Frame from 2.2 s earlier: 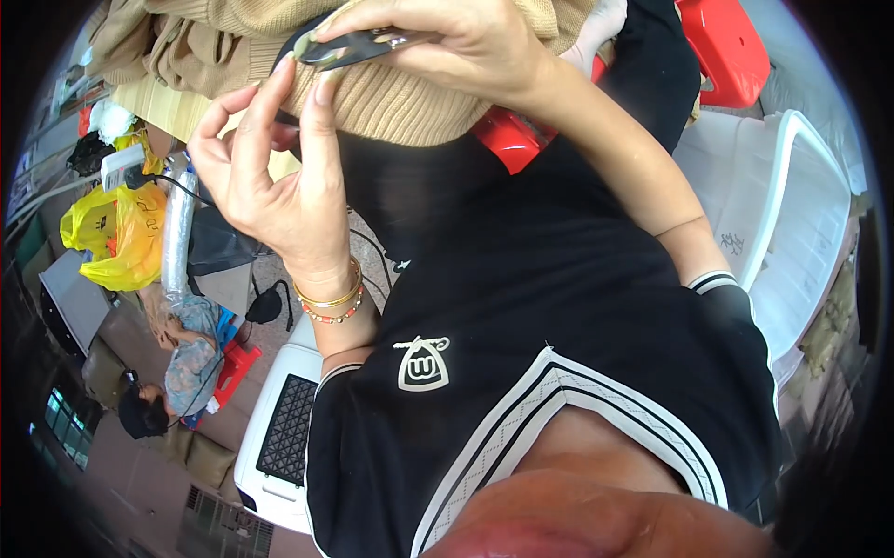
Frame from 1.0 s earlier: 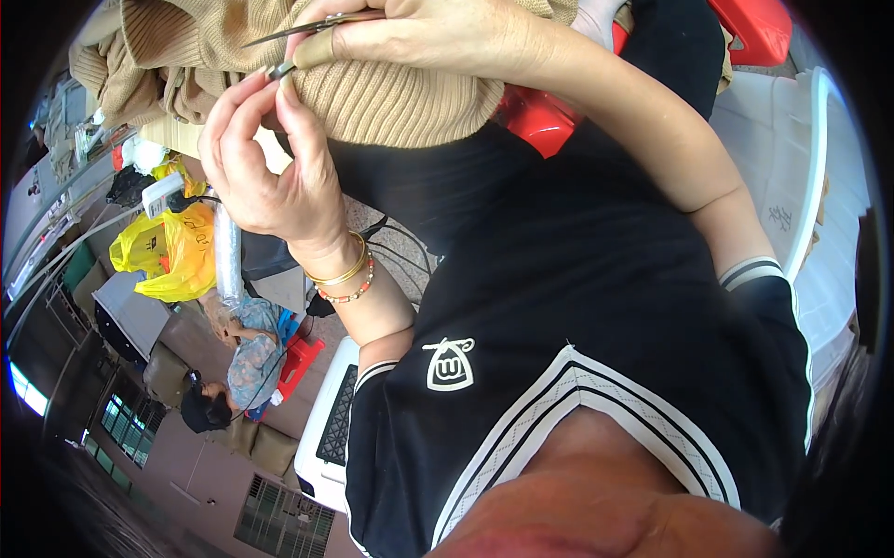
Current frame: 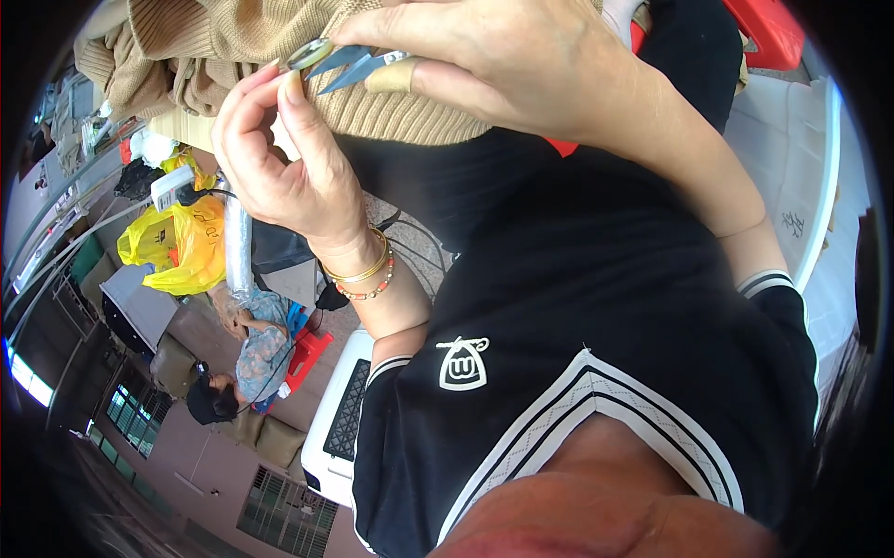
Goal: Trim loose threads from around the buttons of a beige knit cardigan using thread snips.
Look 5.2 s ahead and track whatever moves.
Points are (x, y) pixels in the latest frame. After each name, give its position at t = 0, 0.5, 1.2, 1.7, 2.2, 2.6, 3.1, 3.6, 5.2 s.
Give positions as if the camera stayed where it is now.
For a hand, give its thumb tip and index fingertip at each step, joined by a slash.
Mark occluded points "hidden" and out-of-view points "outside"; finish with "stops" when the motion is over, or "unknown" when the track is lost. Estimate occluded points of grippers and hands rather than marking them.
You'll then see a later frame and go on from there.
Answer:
black thread snips: (366, 60) (355, 51) (348, 39) (337, 49) (335, 48) (338, 52) outside outside outside
beige knit cardigan: (384, 109) (383, 110) (381, 95) (375, 102) (380, 104) (379, 105) (407, 40) outside (360, 88)
left hand: (296, 76)/(283, 82) (273, 96)/(272, 93) (298, 86)/(288, 84) (295, 82)/(284, 84) (311, 84)/(298, 85) (315, 89)/(300, 90) (354, 92)/(305, 77) (174, 244)/(149, 245) (286, 168)/(242, 210)
right hand: (411, 48)/(392, 20) (391, 57)/(373, 28) (367, 54)/(372, 23) (371, 53)/(375, 19) (376, 50)/(379, 18) (394, 44)/(390, 24) (485, 8)/outside outside outside

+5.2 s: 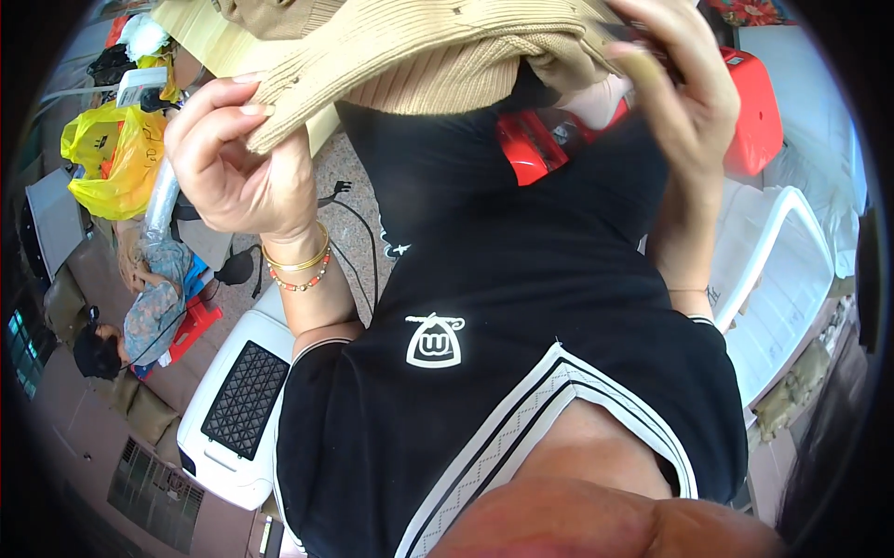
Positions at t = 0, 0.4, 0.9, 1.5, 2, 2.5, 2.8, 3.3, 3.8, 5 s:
black thread snips: (629, 31) (367, 97) (377, 99) (568, 40) (648, 107) (633, 108) (638, 116) (637, 115) (635, 119) (631, 100)
beige knit cardigan: (419, 49) (318, 98) (330, 94) outside outside outside hidden outside hidden hidden
left hand: (302, 90)/(241, 109) (331, 101)/(263, 125) (341, 101)/(291, 123) (206, 91)/(168, 122) outside unknown
right hand: (611, 48)/outside (412, 118)/(378, 52) (425, 117)/(385, 67) (568, 70)/(560, 20) (631, 108)/(636, 83) (622, 110)/(628, 90) (627, 114)/(633, 94) (628, 120)/(634, 98) (624, 121)/(632, 95) (614, 97)/(608, 68)

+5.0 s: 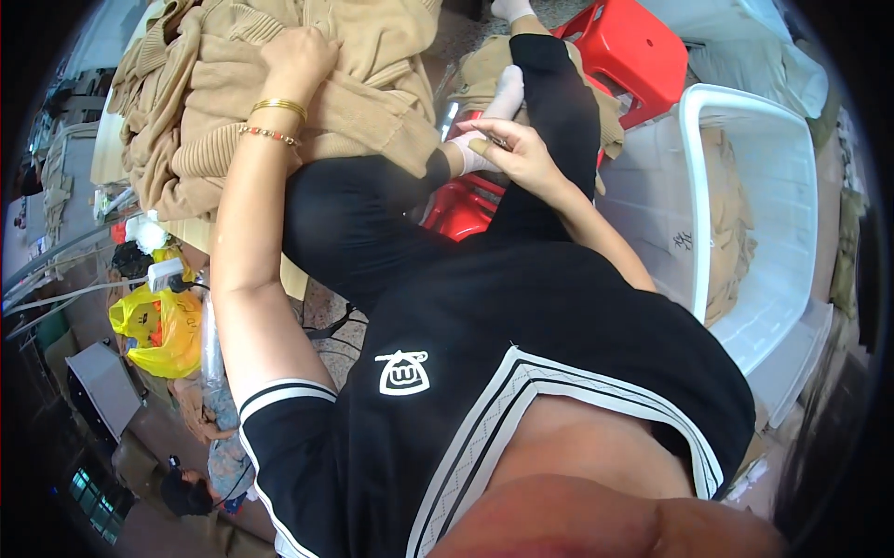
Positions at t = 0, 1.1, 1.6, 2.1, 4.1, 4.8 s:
black thread snips: (492, 138) (796, 86) (564, 21) (430, 40) hidden (423, 129)
beige knit cardigan: (356, 84) (474, 3) (341, 51) (266, 98) (268, 118) (293, 72)
left hand: (330, 39)/(309, 39) (252, 60)/(252, 32) unknown
right hand: (477, 146)/(461, 127) (778, 66)/(746, 19) unknown

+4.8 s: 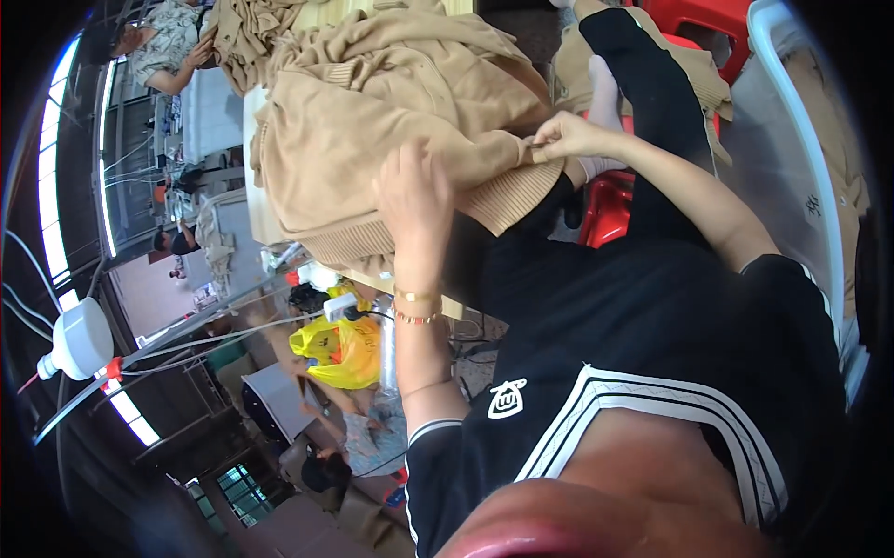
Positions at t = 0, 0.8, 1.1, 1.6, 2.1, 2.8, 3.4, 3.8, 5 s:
black thread snips: (539, 144) (507, 101) (479, 145) (459, 125) (412, 130) hidden hidden hidden (508, 145)
beige knit cardigan: (391, 139) (406, 115) (361, 147) (385, 186) (377, 204) (411, 199) (446, 184) (458, 184) (453, 191)
left hand: (446, 154)/(437, 146) (267, 144)/(272, 126) (238, 319)/(239, 263) (361, 332)/(359, 292) (374, 363)/(372, 327) (358, 290)/(350, 285) (466, 152)/(441, 133) (457, 144)/(448, 134) (461, 165)/(470, 152)
right hand: (539, 160)/(536, 156) (485, 125)/(464, 69) (465, 167)/(439, 140) (442, 142)/(425, 124) (403, 139)/(404, 130) (451, 127)/(467, 146) (474, 115)/(461, 116) (511, 124)/(507, 107) (520, 158)/(503, 142)

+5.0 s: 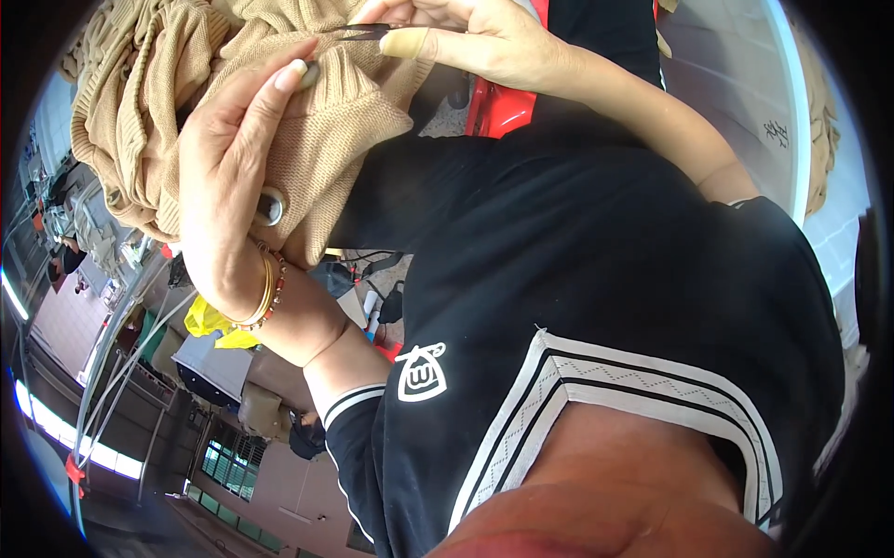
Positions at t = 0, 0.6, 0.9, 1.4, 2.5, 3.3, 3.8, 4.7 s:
black thread snips: (363, 31) (376, 48) (363, 59) (356, 47) (368, 40) (352, 68) (345, 69) (337, 57)
beige knit cardigan: (286, 119) (294, 136) (295, 135) (296, 135) (301, 137) (297, 137) (298, 135) (296, 127)
left hand: (290, 77)/(307, 53) (294, 89)/(295, 77) (286, 81)/(287, 77) (282, 71)/(287, 67) (286, 94)/(299, 75) (276, 96)/(281, 75) (280, 92)/(287, 69) (264, 89)/(267, 70)
right hand: (385, 47)/(357, 27) (377, 71)/(342, 45) (368, 76)/(333, 50) (362, 63)/(333, 47) (355, 100)/(332, 43) (378, 62)/(335, 34) (369, 69)/(336, 38) (353, 74)/(321, 48)

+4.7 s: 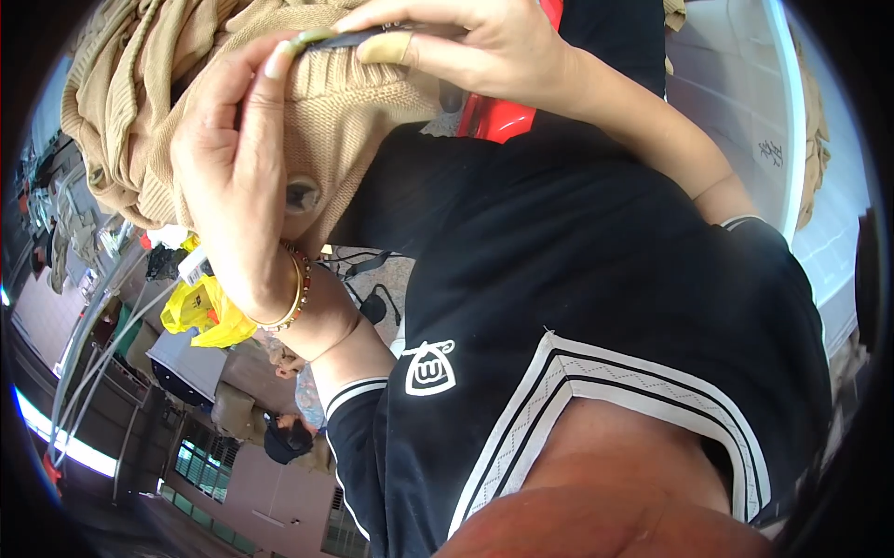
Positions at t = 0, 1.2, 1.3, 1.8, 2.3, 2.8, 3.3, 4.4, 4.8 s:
black thread snips: (356, 38) (293, 129) (295, 128) (280, 136) (298, 123) (280, 102) (275, 99) (279, 137) (284, 123)
beige knit cardigan: (300, 112) (265, 192) (265, 193) (269, 199) (270, 197) (267, 186) (271, 177) stops
left hand: (271, 65)/(275, 46) (238, 179)/(220, 170) (236, 179)/(218, 171) (232, 162)/(218, 153) (231, 192)/(227, 170) (233, 172)/(222, 169) (238, 168)/(227, 165) (226, 154)/(218, 158) (229, 157)/(219, 162)
right hand: (371, 58)/(339, 26) (318, 132)/(262, 122) (317, 132)/(262, 123) (304, 137)/(255, 129) (314, 113)/(259, 123) (288, 117)/(254, 113) (289, 109)/(255, 98) (305, 133)/(268, 115) (315, 111)/(280, 95)

